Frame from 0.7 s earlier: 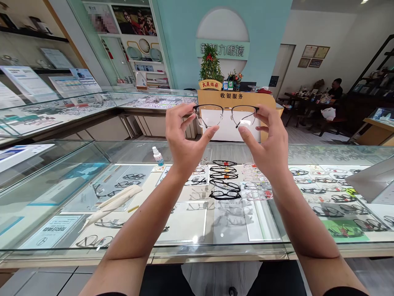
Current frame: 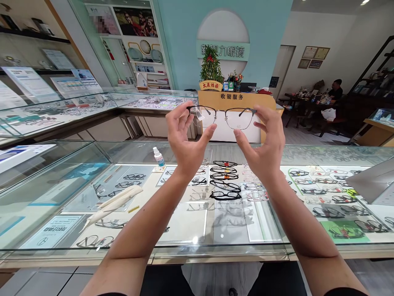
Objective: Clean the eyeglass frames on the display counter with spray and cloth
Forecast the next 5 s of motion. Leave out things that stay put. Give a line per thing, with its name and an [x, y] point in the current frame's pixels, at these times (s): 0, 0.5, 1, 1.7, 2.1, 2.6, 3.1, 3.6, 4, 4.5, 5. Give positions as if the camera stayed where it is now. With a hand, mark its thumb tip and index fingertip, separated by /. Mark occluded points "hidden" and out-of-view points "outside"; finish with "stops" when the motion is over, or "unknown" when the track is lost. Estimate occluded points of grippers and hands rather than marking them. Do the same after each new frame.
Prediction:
black and gold browline eyeglasses: [222, 116] [224, 121] [226, 123] [231, 137] [230, 139] [232, 127] [198, 181] [191, 233] [197, 216] [201, 211] [201, 211]
left hand: [217, 130]/[189, 104] [218, 131]/[189, 104] [220, 134]/[196, 106] [231, 144]/[221, 111] [230, 146]/[223, 112] [222, 135]/[221, 135] [207, 153]/[206, 156] [189, 186]/[189, 189] [190, 192]/[190, 193] [189, 188]/[188, 188] [189, 180]/[190, 181]
right hand: [239, 130]/[249, 106] [261, 120]/[254, 116] [261, 120]/[253, 114] [236, 135]/[236, 140] [233, 138]/[232, 144] [236, 132]/[232, 136] [210, 163]/[204, 157] [238, 160]/[242, 171] [236, 162]/[251, 176] [227, 169]/[247, 178] [237, 161]/[252, 176]

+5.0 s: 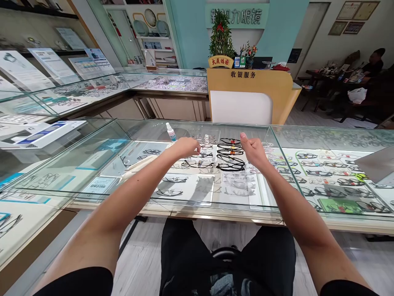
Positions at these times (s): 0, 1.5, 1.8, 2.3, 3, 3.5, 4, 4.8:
thin black-rimmed eyeglasses: [204, 147] [231, 136] [228, 134] [233, 140] [217, 131] [229, 139] [235, 140] [238, 137]
left hand: [196, 153]/[197, 154] [226, 139]/[223, 144] [226, 138]/[224, 142] [232, 144]/[230, 146] [218, 131]/[215, 134] [229, 141]/[226, 144] [214, 132]/[217, 133] [176, 134]/[172, 131]
right hand: [239, 133]/[253, 148] [253, 127]/[252, 128] [242, 133]/[247, 131] [234, 140]/[241, 125] [240, 145]/[236, 136] [223, 149]/[224, 141] [228, 146]/[225, 143] [234, 139]/[229, 144]

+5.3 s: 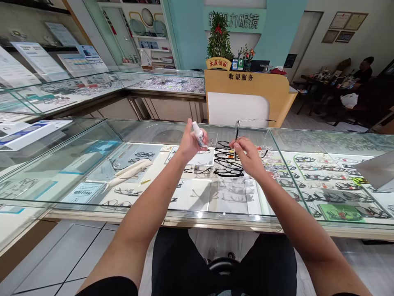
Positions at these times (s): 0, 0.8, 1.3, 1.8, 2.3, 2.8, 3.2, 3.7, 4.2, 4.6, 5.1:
thin black-rimmed eyeglasses: [239, 140] [228, 150] [238, 141] [240, 138] [239, 139] [241, 139] [241, 138] [244, 137] [249, 132] [242, 136] [236, 139]
small white spray bottle: [199, 136] [210, 143] [218, 149] [188, 141] [170, 136] stops
beige cleaning cloth: [130, 172] [130, 172] [130, 172] [130, 172] [130, 172] [130, 172] [135, 166] [194, 155] [234, 153] [231, 153] [227, 154]
left hand: [191, 115]/[202, 137] [217, 136]/[215, 145] [227, 147]/[220, 150] unknown
right hand: [234, 142]/[231, 150] [226, 150]/[220, 159] [237, 140]/[232, 148] [238, 139]/[232, 145] [238, 140]/[232, 146] [239, 139]/[233, 145] [239, 139]/[234, 145] [242, 138]/[236, 142] [247, 134]/[241, 140] [241, 139]/[234, 146] [234, 143]/[228, 150]

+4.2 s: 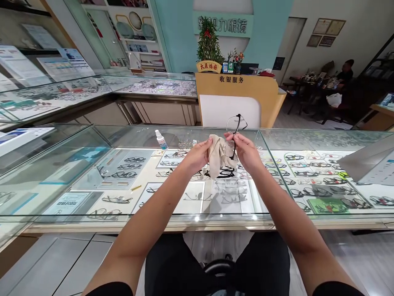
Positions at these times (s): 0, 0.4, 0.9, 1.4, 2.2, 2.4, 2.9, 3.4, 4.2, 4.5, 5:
thin black-rimmed eyeglasses: [235, 134] [229, 138] [223, 141] [227, 139] [232, 135] [230, 136] [224, 142] [224, 146] [241, 135] [232, 138] [230, 138]
beige cleaning cloth: [219, 155] [215, 155] [211, 156] [212, 153] [202, 149] [197, 152] [202, 159] [189, 144] [201, 141] [195, 139] [194, 134]
left hand: [215, 136]/[218, 143] [213, 135]/[219, 142] [217, 140]/[215, 144] [212, 136]/[215, 142] [203, 130]/[202, 142] [204, 132]/[205, 140] [206, 133]/[205, 142] [188, 116]/[188, 129] [196, 110]/[189, 122] [200, 106]/[196, 111] [203, 104]/[198, 112]
right hand: [233, 136]/[229, 141] [227, 141]/[221, 148] [221, 144]/[217, 152] [225, 141]/[221, 148] [231, 137]/[226, 143] [230, 140]/[224, 146] [224, 145]/[219, 154] [226, 145]/[223, 153] [238, 141]/[228, 147] [229, 145]/[220, 152] [233, 142]/[228, 147]

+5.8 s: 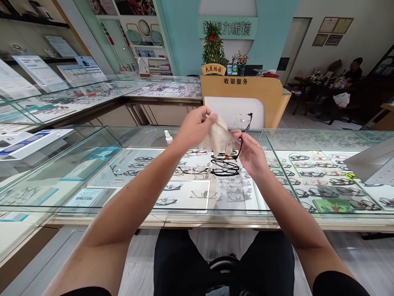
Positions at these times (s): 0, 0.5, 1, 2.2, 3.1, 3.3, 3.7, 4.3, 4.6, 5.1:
thin black-rimmed eyeglasses: [239, 134] [243, 132] [242, 132] [239, 134] [235, 135] stops
beige cleaning cloth: [219, 136] [230, 150] [232, 145] [230, 152] [229, 155] [229, 154] [229, 153] [229, 156] stops
left hand: [216, 115]/[212, 122] [233, 132]/[224, 140] [228, 134]/[219, 142] [235, 146]/[225, 141] [239, 153]/[235, 150] [240, 156]/[234, 151] [241, 152]/[234, 150] [237, 147]/[230, 150] [234, 143]/[228, 153] [232, 142]/[225, 156]
right hand: [242, 135]/[236, 137] [243, 133]/[238, 135] [242, 133]/[235, 139] [237, 136]/[231, 143] [234, 138]/[229, 142] [234, 137]/[233, 142] [233, 138]/[236, 144] [231, 140]/[233, 145] [231, 140]/[232, 145] [233, 139]/[235, 144]

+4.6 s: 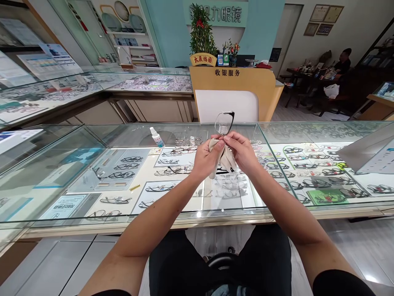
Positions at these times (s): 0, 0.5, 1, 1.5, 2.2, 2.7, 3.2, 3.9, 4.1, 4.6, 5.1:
thin black-rimmed eyeglasses: [225, 134] [225, 133] [229, 131] [226, 134] [226, 138] [222, 143] [221, 143] [221, 143] stops
beige cleaning cloth: [222, 155] [221, 156] [225, 154] [222, 156] [214, 145] [210, 143] [212, 142] [210, 144] [209, 146] [210, 149] [210, 145]
left hand: [227, 140]/[221, 150] [225, 139]/[218, 154] [235, 153]/[229, 146] [223, 139]/[222, 146] [207, 126]/[213, 140] [214, 132]/[215, 140] [220, 140]/[215, 135] [224, 144]/[216, 140] [221, 139]/[214, 141] [209, 129]/[212, 141] [218, 138]/[213, 139]
right hand: [223, 136]/[225, 142] [225, 135]/[229, 140] [229, 132]/[232, 138] [224, 136]/[226, 142] [226, 138]/[229, 144] [221, 143]/[221, 149] [221, 143]/[221, 150] [219, 146]/[220, 154] stops

